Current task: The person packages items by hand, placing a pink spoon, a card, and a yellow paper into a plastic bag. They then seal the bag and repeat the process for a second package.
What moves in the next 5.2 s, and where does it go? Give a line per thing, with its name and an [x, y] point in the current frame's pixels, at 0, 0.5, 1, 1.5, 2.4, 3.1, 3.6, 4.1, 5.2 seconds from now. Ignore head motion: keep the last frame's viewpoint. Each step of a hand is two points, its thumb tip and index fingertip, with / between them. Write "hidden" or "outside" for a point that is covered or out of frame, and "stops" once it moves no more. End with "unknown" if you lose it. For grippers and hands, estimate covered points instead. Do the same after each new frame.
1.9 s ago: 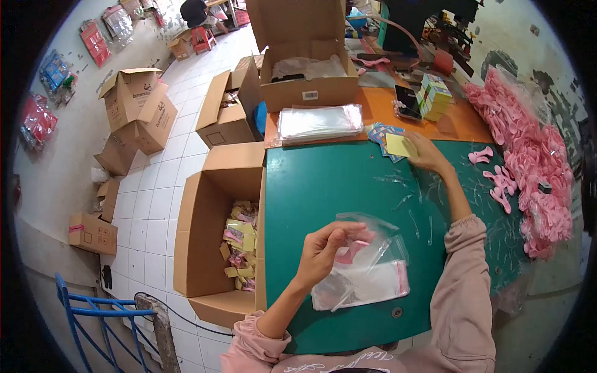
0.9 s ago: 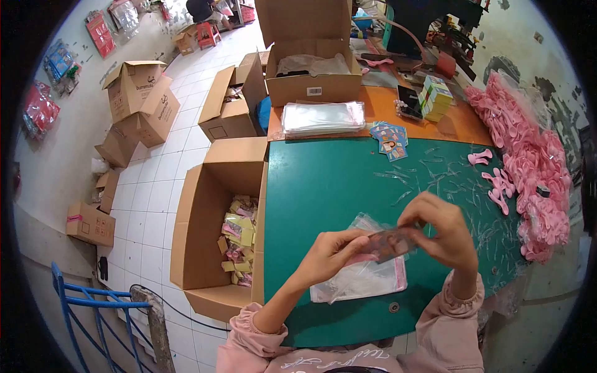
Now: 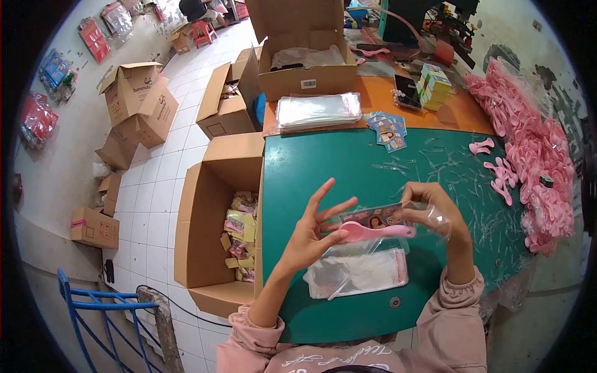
picture card with yellow back: [371, 218] [348, 232] [345, 235] [343, 249] [344, 261] [344, 271] [341, 274] [220, 234] hidden
pink plastic spoon: [375, 232] [365, 250] [355, 266] [346, 279] [359, 288] [357, 298] [356, 300] [232, 261] hidden
clear plastic bag: [381, 225] [348, 242] [346, 245] [341, 259] [347, 275] [344, 275] [342, 277] [221, 239] hidden
left hand: [347, 229]/[331, 183] [328, 274]/[325, 248] [324, 283]/[325, 256] [326, 283]/[330, 267] [329, 305]/[335, 296] [334, 308]/[329, 301] [331, 307]/[330, 289] [209, 263]/[203, 242] [358, 231]/[354, 216]
right hand: [397, 217]/[404, 212] [353, 287]/[352, 274] [342, 294]/[346, 285] [346, 327]/[346, 319] [364, 299]/[364, 292] [361, 296]/[364, 295] [360, 296]/[361, 280] [491, 162]/[489, 158] [398, 185]/[395, 179]

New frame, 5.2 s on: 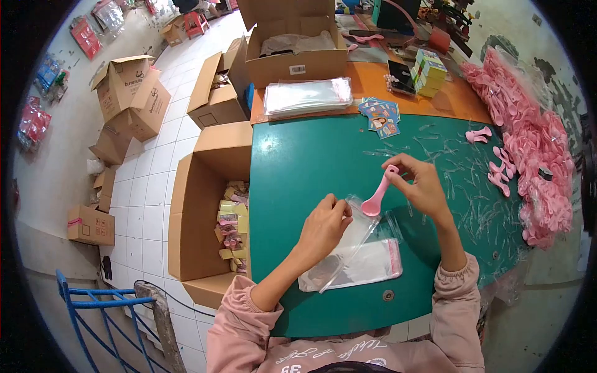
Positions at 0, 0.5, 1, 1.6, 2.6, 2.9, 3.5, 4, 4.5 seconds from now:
pink plastic spoon: [379, 193] [387, 205] [386, 186] [366, 208] [336, 218] [345, 213] [351, 234] [356, 230] [364, 208]
clear plastic bag: [343, 239] [345, 243] [349, 240] [356, 236] [344, 207] [354, 210] [365, 224] [359, 220] [367, 199]
picture card with yellow back: hidden hidden hidden hidden [394, 139] [394, 179] [377, 220] [365, 209] [362, 193]
left hand: [349, 221]/[344, 205] [353, 223]/[355, 207] [351, 210]/[346, 202] [348, 201]/[356, 203] [330, 188]/[341, 187] [336, 194]/[347, 193] [359, 217]/[365, 206] [352, 217]/[349, 184] [342, 211]/[332, 173]
right hand: [390, 172]/[387, 166] [396, 186]/[397, 177] [401, 171]/[405, 161] [382, 186]/[392, 176] [411, 156]/[409, 138] [420, 181]/[411, 162] [395, 218]/[387, 204] [380, 205]/[388, 199] [383, 194]/[386, 185]

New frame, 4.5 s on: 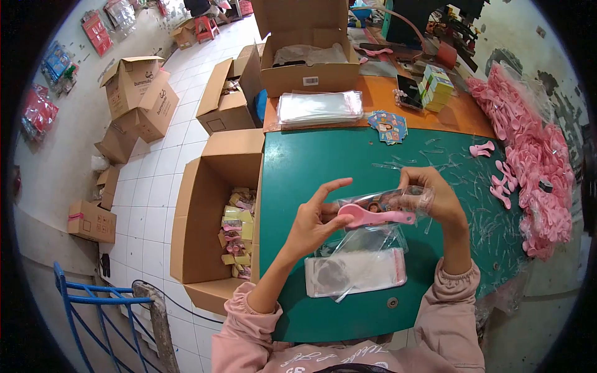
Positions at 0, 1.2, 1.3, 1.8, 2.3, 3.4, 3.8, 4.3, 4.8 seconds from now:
pink plastic spoon: [375, 217] hidden hidden [357, 221] [356, 222] [358, 225] [353, 232] [229, 243] hidden
clear plastic bag: [378, 209] [346, 203] [346, 202] [346, 207] [345, 209] [342, 205] [341, 210] [220, 235] hidden
picture card with yellow back: [373, 203] [346, 192] [346, 192] [344, 196] [342, 197] [341, 201] [340, 206] [218, 232] hidden
pink plastic spoon: hidden hidden hidden hidden hidden [476, 148] [476, 148] [480, 152] [466, 173]
left hand: [354, 219]/[345, 183] [323, 215]/[327, 208] [326, 214]/[327, 205] [334, 226]/[340, 208] [336, 229]/[348, 222] [337, 230]/[324, 218] [333, 235]/[326, 209] [194, 259]/[183, 247] [241, 233]/[238, 219]
right hand: [393, 204]/[396, 196] [348, 246]/[351, 238] [347, 244]/[349, 237] [424, 188]/[426, 184] [361, 235]/[361, 223] [360, 220]/[366, 215] [370, 218]/[367, 205] [489, 157]/[486, 153] [494, 143]/[490, 143]

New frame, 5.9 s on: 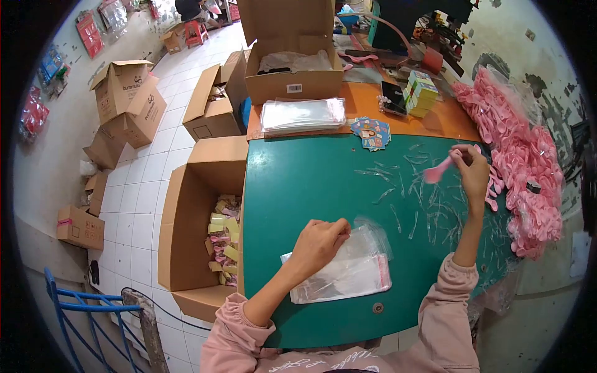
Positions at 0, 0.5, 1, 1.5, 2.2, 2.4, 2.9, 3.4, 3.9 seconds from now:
pink plastic spoon: [441, 167] [380, 214] [375, 221] [374, 199] [359, 218] [356, 235] [329, 241] [330, 233] [338, 239]
clear plastic bag: [345, 256] [343, 259] [346, 256] [342, 257] [347, 254] [349, 256] [338, 233] [342, 229] [353, 231]
picture card with yellow back: hidden hidden hidden hidden hidden hidden hidden [384, 126] [378, 224]
left hand: [346, 237]/[345, 230] [347, 242]/[345, 234] [340, 262]/[338, 258] [341, 226]/[337, 215] [345, 233]/[346, 217] [344, 219]/[352, 214] [326, 208]/[340, 214] [324, 212]/[331, 218] [337, 222]/[345, 223]
right hand: [455, 153]/[455, 147] [392, 194]/[396, 187] [379, 208]/[384, 198] [389, 183]/[395, 174] [373, 198]/[378, 186] [365, 206]/[370, 195] [370, 178]/[358, 182] [394, 129]/[397, 124] [399, 210]/[394, 199]

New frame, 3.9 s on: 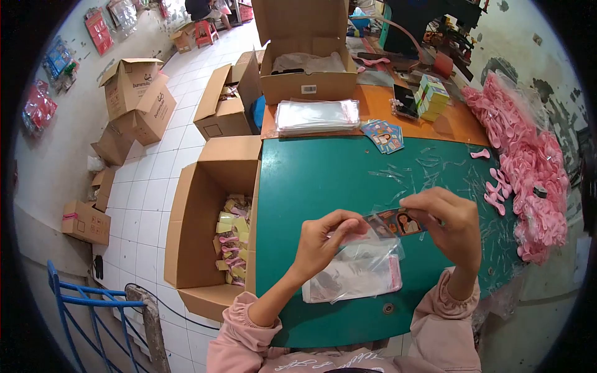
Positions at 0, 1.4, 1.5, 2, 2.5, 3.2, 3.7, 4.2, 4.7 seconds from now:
pink plastic spoon: [353, 239] [369, 228] [370, 227] [364, 212] hidden hidden [356, 219] [363, 210] [362, 216]
clear plastic bag: [367, 231] [371, 217] [372, 216] [352, 200] [352, 200] [349, 202] [348, 204] [350, 200] [347, 198]
picture card with yellow back: [396, 223] [369, 211] [366, 210] [350, 188] [352, 190] [349, 193] [348, 192] [350, 188] [348, 195]
left hand: [354, 221]/[361, 223] [349, 221]/[337, 191] [349, 221]/[339, 192] [341, 215]/[330, 198] [339, 224]/[325, 201] [337, 226]/[323, 195] [338, 223]/[340, 208] [332, 214]/[331, 204] [343, 223]/[336, 221]
right hand: [416, 210]/[411, 199] [395, 209]/[398, 205] [391, 208]/[395, 204] [366, 222]/[359, 197] [354, 244]/[356, 232] [341, 245]/[341, 235] [459, 171]/[462, 165] [361, 221]/[367, 213] [366, 214]/[367, 213]

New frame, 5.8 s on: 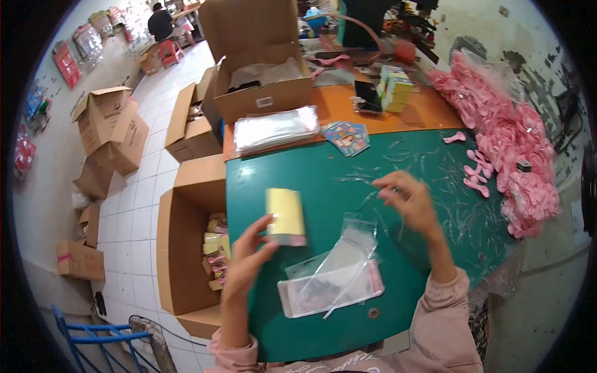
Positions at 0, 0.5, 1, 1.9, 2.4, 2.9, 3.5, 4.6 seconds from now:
clear plastic bag: [285, 217] [204, 278] hidden hidden hidden hidden hidden hidden
picture card with yellow back: [285, 212] [203, 277] hidden hidden hidden hidden hidden hidden
pink plastic spoon: [477, 186] [471, 185] [405, 152] [377, 167] [360, 155] [356, 151] [368, 174] [372, 195]
clear plastic bag: [342, 259] [342, 259] [342, 259] [342, 259] [342, 259] [342, 259] [342, 259] [328, 272]
left hand: [277, 246]/[270, 219] [177, 273]/[170, 267] [319, 152]/[320, 138] [367, 164]/[362, 158] [343, 152]/[342, 148] [340, 147]/[338, 142] [360, 166]/[355, 160] [334, 249]/[338, 232]
right hand: [382, 193]/[378, 182] [483, 190]/[482, 185] [417, 167]/[414, 164] [379, 169]/[372, 157] [421, 163]/[415, 145] [443, 166]/[446, 154] [415, 158]/[409, 135] [386, 175]/[381, 162]

